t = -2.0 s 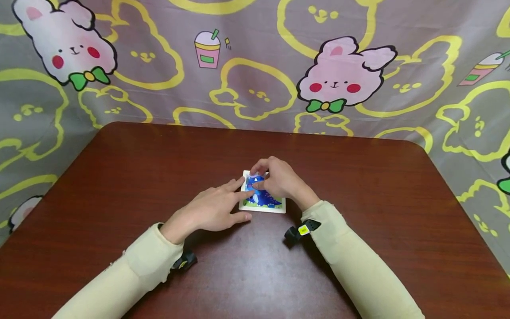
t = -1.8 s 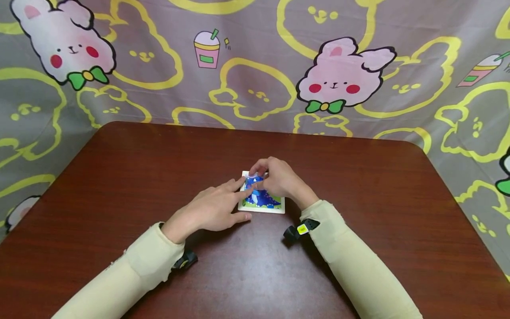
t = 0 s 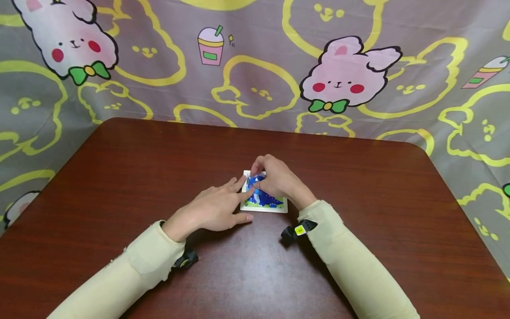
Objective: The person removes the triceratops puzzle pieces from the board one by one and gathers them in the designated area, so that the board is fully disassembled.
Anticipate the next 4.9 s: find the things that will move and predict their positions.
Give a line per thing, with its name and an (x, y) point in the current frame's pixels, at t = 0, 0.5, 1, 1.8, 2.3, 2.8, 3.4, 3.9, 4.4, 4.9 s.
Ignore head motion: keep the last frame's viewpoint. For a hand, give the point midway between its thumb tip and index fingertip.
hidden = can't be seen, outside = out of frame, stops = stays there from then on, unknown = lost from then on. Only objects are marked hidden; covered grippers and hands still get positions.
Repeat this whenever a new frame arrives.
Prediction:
blue and lilac corner puzzle piece: (253, 179) (253, 179) (253, 178) (254, 178) (254, 177) (255, 174) (265, 168) (271, 165) (283, 164) (297, 166)
right hand: (253, 182) (250, 180) (250, 180) (252, 180) (252, 179) (255, 173) (265, 168) (270, 164) (282, 163) (298, 165)

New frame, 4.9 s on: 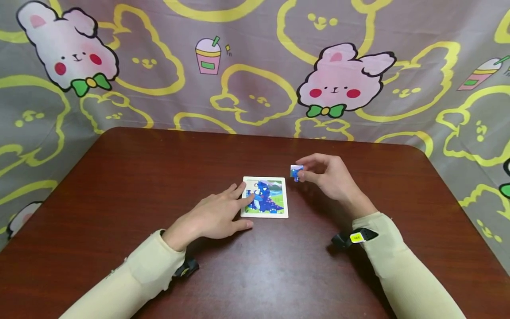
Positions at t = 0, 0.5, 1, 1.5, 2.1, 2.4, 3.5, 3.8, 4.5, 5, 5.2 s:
blue and lilac corner puzzle piece: (296, 171) (307, 168) (309, 174) stops
right hand: (297, 170) (307, 167) (311, 174) (309, 176) (309, 177) (308, 176) (302, 170) (284, 175) (266, 185) stops

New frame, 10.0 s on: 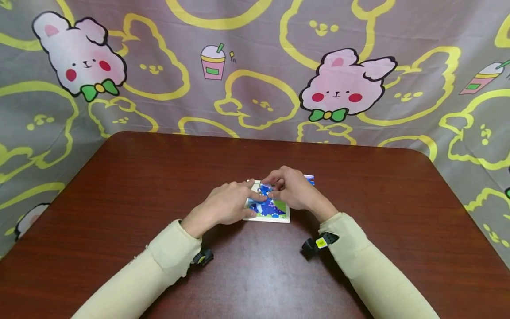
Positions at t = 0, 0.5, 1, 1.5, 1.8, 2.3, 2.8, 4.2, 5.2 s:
blue dinosaur frill puzzle piece: (266, 189) (267, 189) (267, 188) (267, 188) (266, 188) (272, 178) (285, 171) (325, 179) (324, 181)
right hand: (265, 191) (265, 190) (265, 191) (266, 188) (266, 186) (274, 178) (287, 168) (326, 180) (326, 178)

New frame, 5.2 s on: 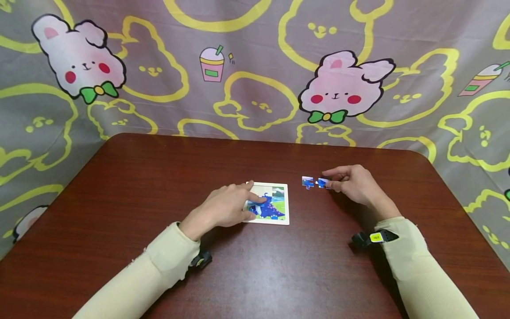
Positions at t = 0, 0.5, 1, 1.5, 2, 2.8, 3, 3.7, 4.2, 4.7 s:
left hand: (260, 209) (261, 209) (270, 207) (271, 211) stops
right hand: (325, 180) (305, 178) (281, 193) stops

